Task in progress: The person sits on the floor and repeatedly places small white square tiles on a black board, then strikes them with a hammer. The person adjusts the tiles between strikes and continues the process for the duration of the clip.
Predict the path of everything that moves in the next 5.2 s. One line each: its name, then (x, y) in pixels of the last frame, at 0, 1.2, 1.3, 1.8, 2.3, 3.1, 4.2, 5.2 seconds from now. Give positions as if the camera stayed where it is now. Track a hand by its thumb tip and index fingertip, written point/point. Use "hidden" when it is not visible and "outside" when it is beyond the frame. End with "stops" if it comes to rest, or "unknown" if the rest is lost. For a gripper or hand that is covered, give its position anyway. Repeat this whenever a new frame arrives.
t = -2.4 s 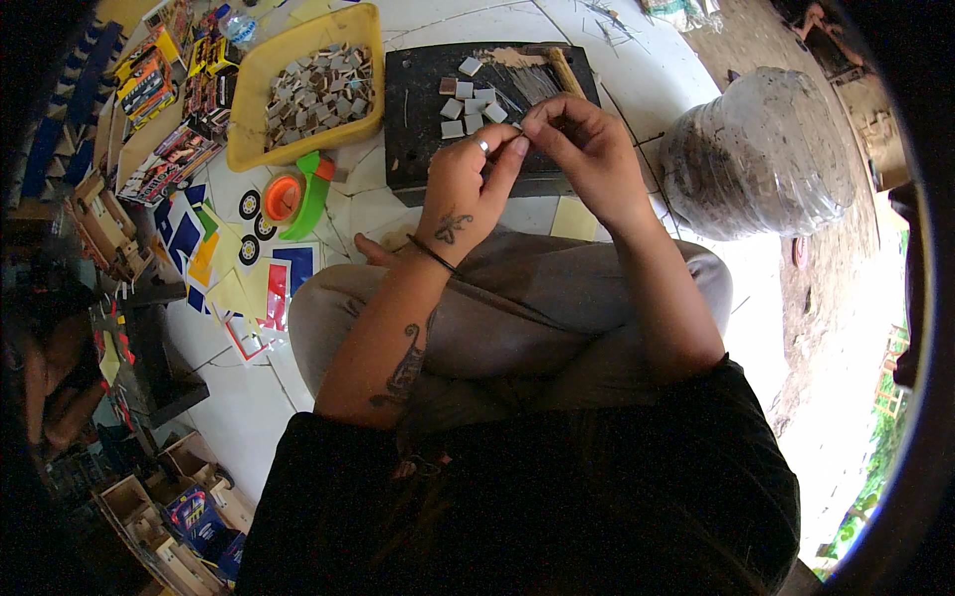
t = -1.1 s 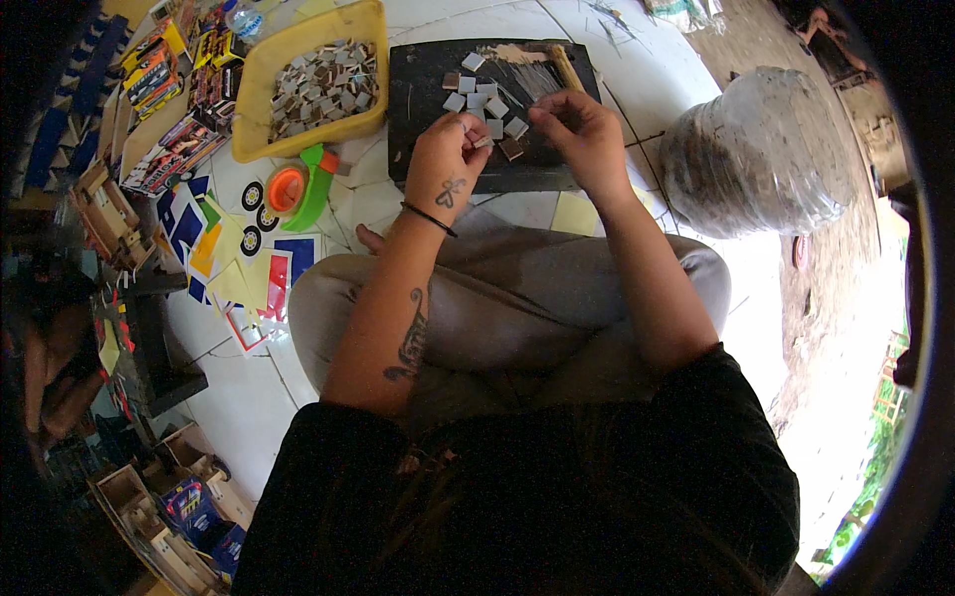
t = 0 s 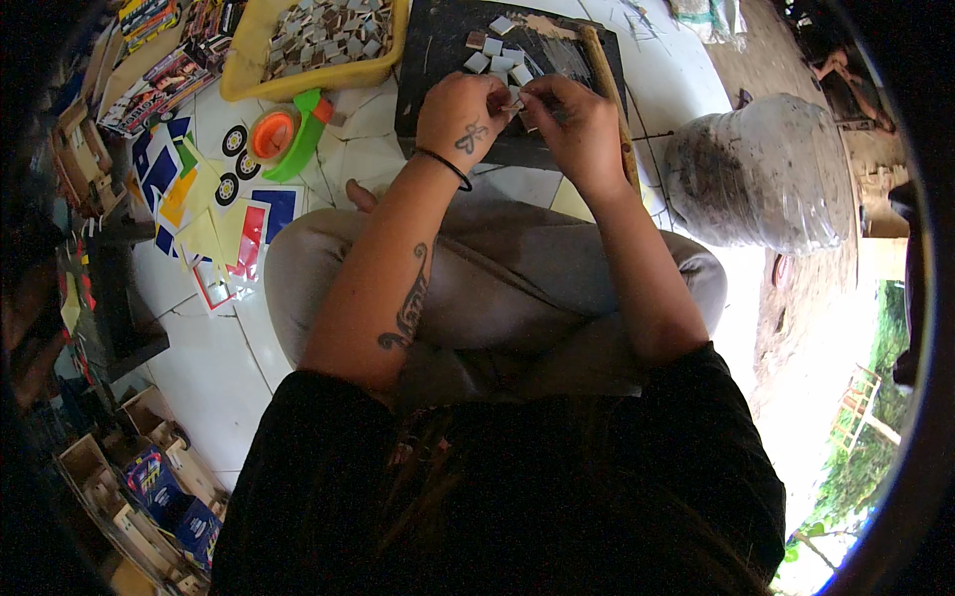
wooden-handled hammer: (609, 86) (607, 188) (609, 188) (612, 171) (621, 113) (618, 67) stops
small white square tile: (509, 107) (517, 105) (517, 104) (516, 98) (523, 122) hidden hidden (538, 106)
thin metal pin: (516, 100) hidden hidden hidden (525, 89) (558, 98) (567, 98) (556, 101)
left hand: (509, 112)/(502, 101) (517, 106)/(510, 105) (518, 103)/(510, 103) (516, 101)/(507, 100) (532, 102)/(520, 101) (557, 112)/(549, 128) (549, 98)/(563, 122) (552, 110)/(546, 103)
right hand: (529, 96)/(531, 88) (631, 281)/(645, 233) (634, 279)/(648, 231) (637, 262)/(650, 216) (615, 157)/(639, 121) (573, 91)/(565, 93) (584, 88)/(572, 93) (576, 88)/(573, 91)

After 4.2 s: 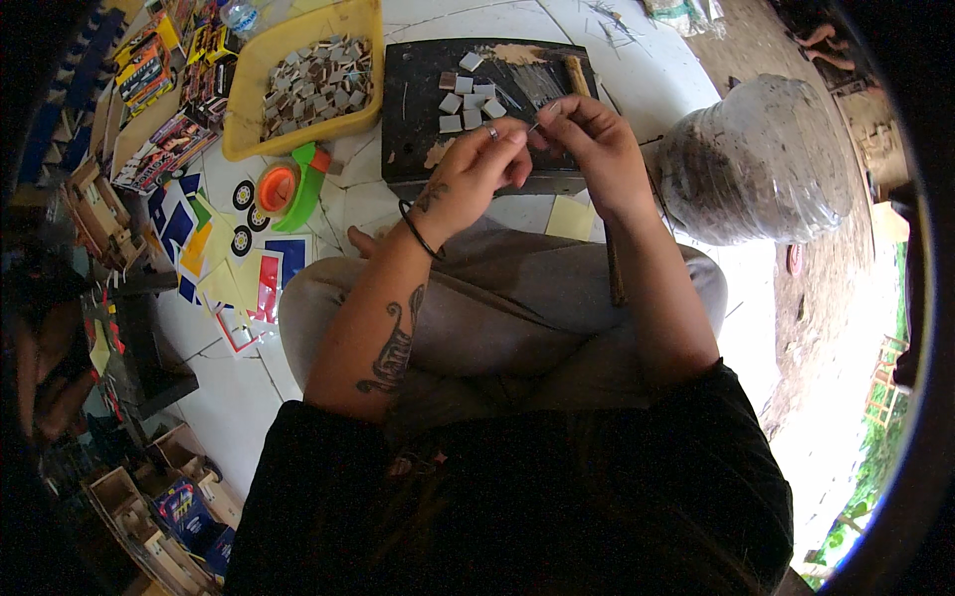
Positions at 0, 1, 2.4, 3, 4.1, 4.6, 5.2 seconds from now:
small white square tile: hidden (508, 140) hidden hidden (485, 140) stops
thin metal pin: (533, 128) (524, 132) (540, 130) (529, 131) (493, 131) (488, 126) (481, 129)
left hand: (514, 132)/(534, 152) (521, 142)/(516, 135) (527, 141)/(534, 153) (519, 141)/(525, 146) (487, 146)/(482, 137) (491, 145)/(480, 135) (481, 139)/(473, 127)
right hand: (547, 116)/(537, 122) (540, 116)/(539, 120) (551, 117)/(541, 125) (542, 119)/(532, 126) (500, 125)/(506, 118) (495, 121)/(499, 114) (490, 127)/(491, 118)

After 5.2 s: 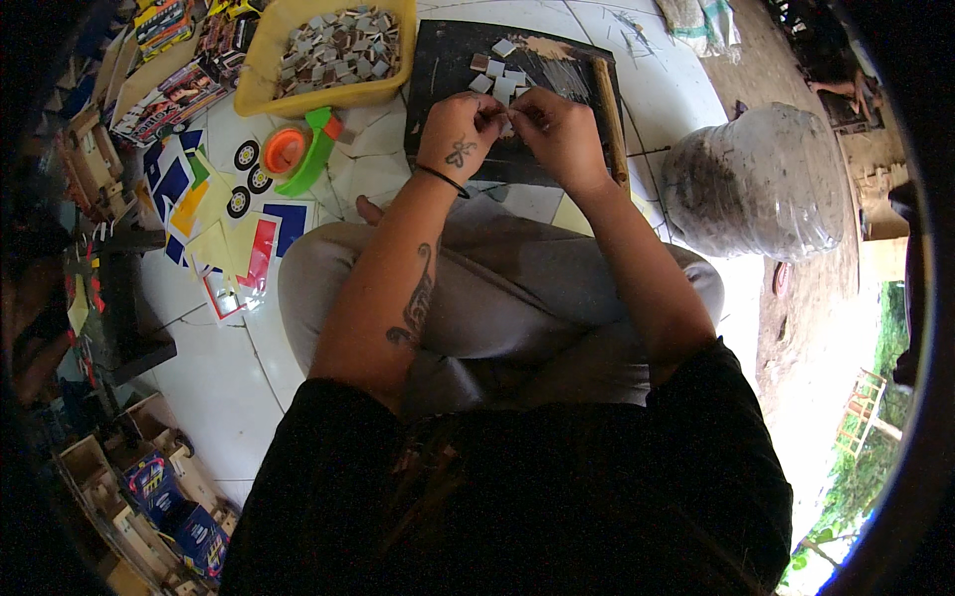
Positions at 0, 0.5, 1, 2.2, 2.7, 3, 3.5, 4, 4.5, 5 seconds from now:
wooden-handled hammer: (612, 116) (612, 116) (612, 116) (629, 200) (629, 201) (637, 195) (632, 137) (589, 210) stops
small white square tile: (503, 121) (508, 129) (509, 128) hidden hidden hidden (506, 131) (524, 197) (516, 169) (509, 146)
thin metal pin: (507, 113) (521, 116) (517, 117) hidden hidden hidden (511, 111) (547, 162) (551, 142) (557, 133)
left hand: (505, 124)/(498, 111) (511, 135)/(502, 118) (511, 133)/(501, 119) (513, 124)/(509, 123) (511, 125)/(506, 123) (512, 124)/(506, 124) (507, 110)/(516, 117) (534, 161)/(549, 183) (541, 152)/(542, 171) (545, 149)/(540, 139)
right hand: (517, 112)/(519, 103) (529, 110)/(535, 107) (525, 112)/(531, 109) (641, 274)/(650, 221) (645, 286)/(656, 225) (641, 282)/(655, 222) (626, 203)/(637, 153) (569, 152)/(571, 130) (569, 139)/(559, 143) (565, 128)/(561, 131)

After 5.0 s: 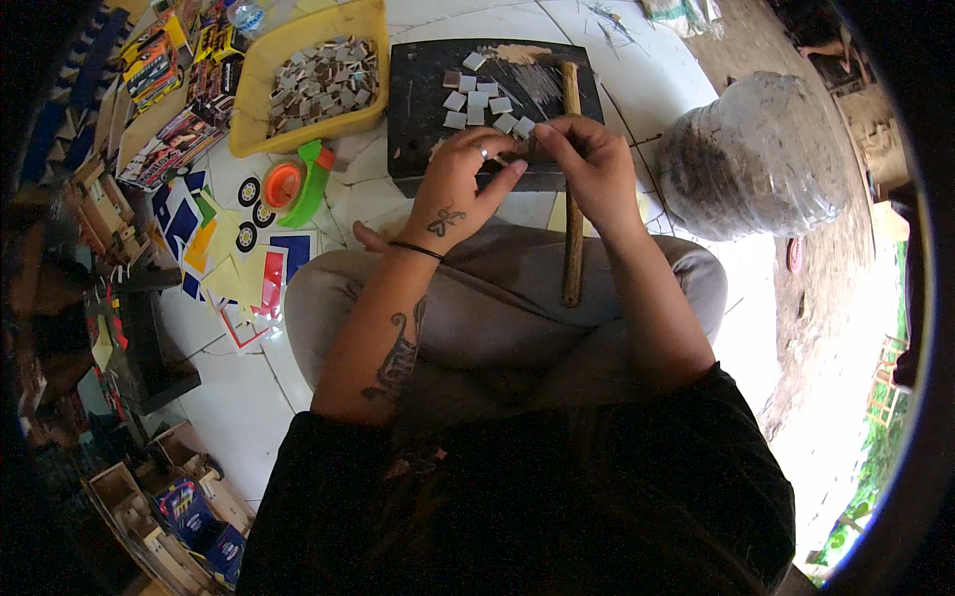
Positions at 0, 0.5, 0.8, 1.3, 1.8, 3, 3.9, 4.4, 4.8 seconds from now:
wooden-handled hammer: (575, 212) (575, 212) (575, 212) (575, 159) (552, 210) (562, 228) (600, 107) (570, 65) (570, 65)
small white square tile: (489, 159) (484, 141) (480, 140) hidden hidden hidden hidden hidden hidden
thin metal pin: (530, 140) (488, 124) (483, 129) hidden hidden hidden hidden hidden hidden
left hand: (520, 158)/(515, 148) (485, 146)/(477, 138) (483, 142)/(476, 135) (480, 125)/(471, 127) (476, 130)/(470, 132) (473, 132)/(469, 135) (373, 72)/(353, 74) (463, 124)/(439, 112) (468, 134)/(463, 119)
right hand: (536, 133)/(535, 137) (496, 113)/(503, 106) (489, 123)/(494, 116) (565, 197)/(590, 160) (612, 277)/(614, 218) (606, 280)/(608, 217) (612, 157)/(611, 120) (547, 115)/(558, 111) (553, 112)/(566, 113)

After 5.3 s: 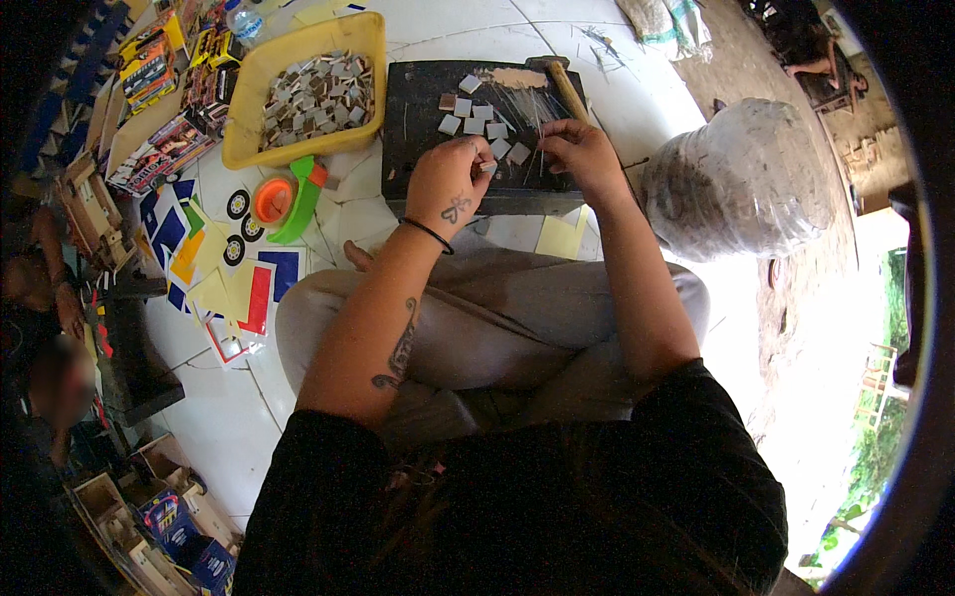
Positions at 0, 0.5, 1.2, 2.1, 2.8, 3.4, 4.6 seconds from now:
small white square tile: (488, 167) (484, 163) (484, 163) (493, 191) hidden hidden (478, 164)
thin metal pin: (537, 127) (512, 136) (488, 152) (484, 153) (544, 114) (566, 102) (485, 148)
left hand: (489, 172)/(487, 159) (485, 170)/(480, 155) (484, 169)/(479, 162) (488, 166)/(476, 158) (467, 239)/(459, 238) (470, 227)/(457, 223) (480, 168)/(470, 164)
right hand: (542, 143)/(539, 135) (518, 139)/(521, 135) (498, 148)/(504, 144) (494, 157)/(497, 150) (549, 118)/(554, 114) (571, 105)/(576, 99) (496, 149)/(500, 142)

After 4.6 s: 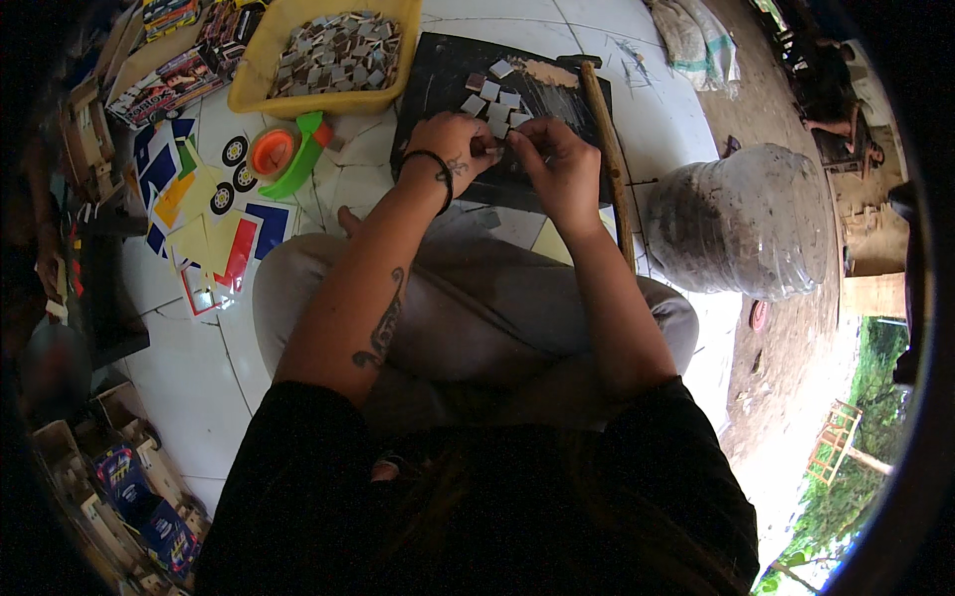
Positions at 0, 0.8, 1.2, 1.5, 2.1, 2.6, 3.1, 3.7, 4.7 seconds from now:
wooden-handled hammer: (609, 146) (609, 146) (609, 146) (609, 146) (609, 146) (602, 187) (580, 247) (597, 229) (600, 221)
right hand: (518, 139)/(523, 132) (513, 141)/(519, 135) (514, 142)/(520, 134) (513, 143)/(517, 134) (553, 158)/(584, 120) (622, 294)/(628, 254) (606, 342)/(625, 290) (617, 342)/(638, 291) (616, 332)/(633, 280)

